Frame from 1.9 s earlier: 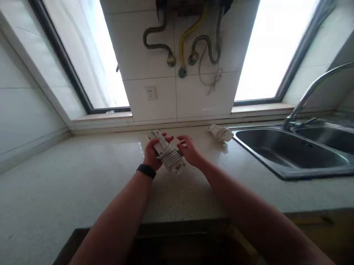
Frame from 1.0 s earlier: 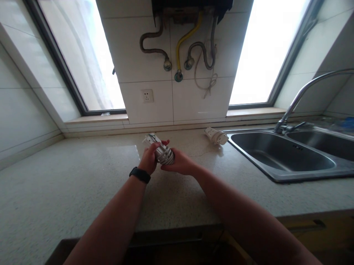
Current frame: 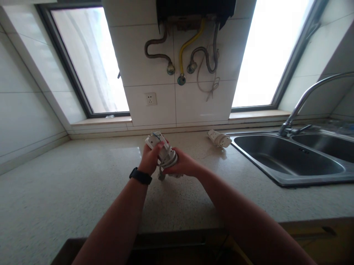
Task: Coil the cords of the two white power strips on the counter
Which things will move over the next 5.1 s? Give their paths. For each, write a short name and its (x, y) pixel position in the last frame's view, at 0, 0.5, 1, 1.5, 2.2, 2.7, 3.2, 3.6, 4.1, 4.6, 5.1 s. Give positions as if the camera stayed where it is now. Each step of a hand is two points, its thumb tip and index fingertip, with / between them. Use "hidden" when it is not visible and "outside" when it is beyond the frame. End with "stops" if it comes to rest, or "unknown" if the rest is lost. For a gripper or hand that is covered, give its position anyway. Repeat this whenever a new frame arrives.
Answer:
white power strip with grey cord: (164, 155) (163, 151) (162, 159) (160, 154) (161, 154) (135, 145) (161, 154) (173, 155) (180, 162) (167, 150) (173, 157)
left hand: (163, 142)/(164, 141) (167, 143)/(164, 137) (165, 151)/(167, 140) (157, 134)/(156, 137) (155, 134)/(155, 137) (123, 134)/(123, 137) (143, 134)/(153, 135) (157, 138)/(165, 144) (170, 143)/(170, 145) (151, 138)/(154, 140) (153, 140)/(168, 144)
right hand: (163, 174)/(165, 159) (165, 172)/(169, 153) (166, 184)/(160, 169) (163, 168)/(160, 162) (170, 152)/(164, 155) (165, 163)/(163, 161) unknown

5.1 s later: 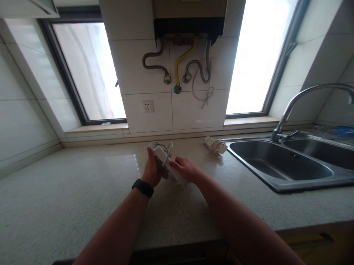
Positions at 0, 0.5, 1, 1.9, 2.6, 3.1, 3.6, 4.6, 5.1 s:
white power strip with grey cord: (169, 165) (162, 161) (152, 157) (161, 156) (173, 154) (176, 158) (176, 157) (180, 149) (175, 151)
left hand: (150, 148)/(164, 152) (152, 146)/(153, 148) (135, 145)/(136, 145) (168, 161)/(153, 140) (169, 172)/(166, 142) (167, 180)/(171, 163) (167, 157)/(166, 160) (168, 152)/(170, 147) (172, 158)/(161, 152)
right hand: (169, 162)/(176, 168) (169, 160)/(175, 168) (169, 166)/(170, 160) (173, 157)/(177, 147) (169, 157)/(168, 160) (179, 154)/(178, 159) (182, 151)/(179, 157) (184, 148)/(180, 147) (175, 153)/(172, 155)

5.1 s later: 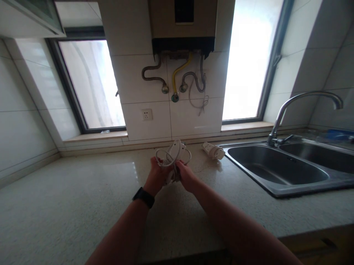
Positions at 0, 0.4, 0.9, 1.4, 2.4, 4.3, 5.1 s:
white power strip with grey cord: (174, 158) (173, 159) (150, 162) (128, 168) (124, 168) (119, 168) (119, 168)
white power strip with white cord: (213, 151) (213, 151) (213, 151) (213, 151) (213, 151) (208, 153) (172, 157)
right hand: (174, 160)/(171, 162) (174, 162)/(171, 162) (167, 165)/(165, 160) (172, 167)/(170, 162) (172, 175)/(170, 171) (204, 157)/(211, 152) (172, 173)/(181, 162)

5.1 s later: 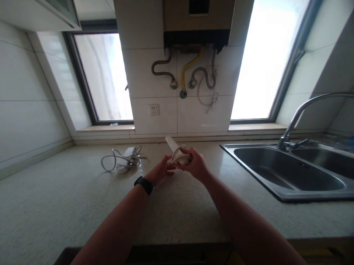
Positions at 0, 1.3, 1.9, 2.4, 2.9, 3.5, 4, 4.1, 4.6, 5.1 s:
white power strip with white cord: (178, 152) (158, 156) (147, 152) (142, 152) (157, 145) (180, 165) (196, 183) (197, 182) (193, 165) (166, 153)
right hand: (177, 168)/(186, 158) (172, 173)/(176, 167) (178, 160)/(185, 158) (197, 153)/(200, 156) (216, 135)/(214, 142) (222, 134)/(222, 139) (196, 145)/(195, 148) (185, 158)/(189, 156) (196, 152)/(192, 144) (181, 168)/(184, 166)

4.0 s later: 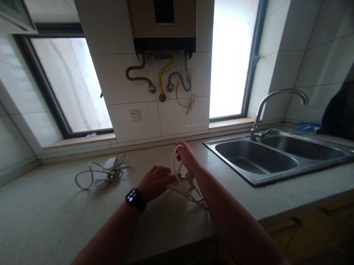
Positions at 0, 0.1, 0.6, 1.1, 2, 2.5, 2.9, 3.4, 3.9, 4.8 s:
white power strip with white cord: (178, 184) (179, 183) (173, 168) (149, 159) (168, 168) (169, 165) (145, 158) (138, 165) (143, 157) (153, 170)
left hand: (169, 182)/(178, 176) (169, 181)/(170, 175) (167, 176)/(165, 158) (148, 157)/(145, 153) (162, 174)/(164, 163) (164, 172)/(165, 161) (147, 158)/(142, 153) (139, 157)/(135, 158) (141, 156)/(136, 155) (151, 167)/(148, 163)
right hand: (177, 146)/(176, 149) (167, 161)/(172, 158) (176, 154)/(173, 146) (165, 172)/(168, 169) (169, 156)/(171, 153) (176, 147)/(174, 151) (172, 156)/(172, 152) (155, 184)/(154, 190) (150, 174)/(153, 178) (148, 181)/(154, 165)

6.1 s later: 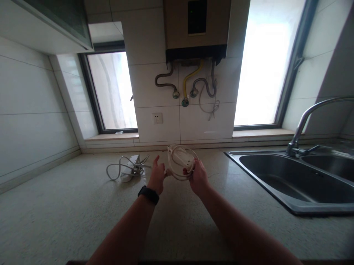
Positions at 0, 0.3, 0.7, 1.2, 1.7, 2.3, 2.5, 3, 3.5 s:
white power strip with white cord: (182, 160) (189, 155) (171, 160) (158, 158) (143, 164) (148, 164) (148, 164) (148, 164) (144, 166)
left hand: (165, 166)/(159, 157) (172, 159)/(182, 167) (168, 157)/(177, 159) (155, 157)/(155, 158) (132, 159)/(130, 159) (156, 206)/(151, 190) (155, 203)/(151, 188) (159, 187)/(163, 171) (140, 180)/(135, 168)
right hand: (193, 160)/(190, 159) (196, 162)/(195, 160) (181, 164)/(179, 160) (178, 170)/(176, 166) (179, 173)/(177, 171) (178, 180)/(176, 175) (175, 190)/(174, 180) (177, 202)/(173, 188) (179, 199)/(174, 189)

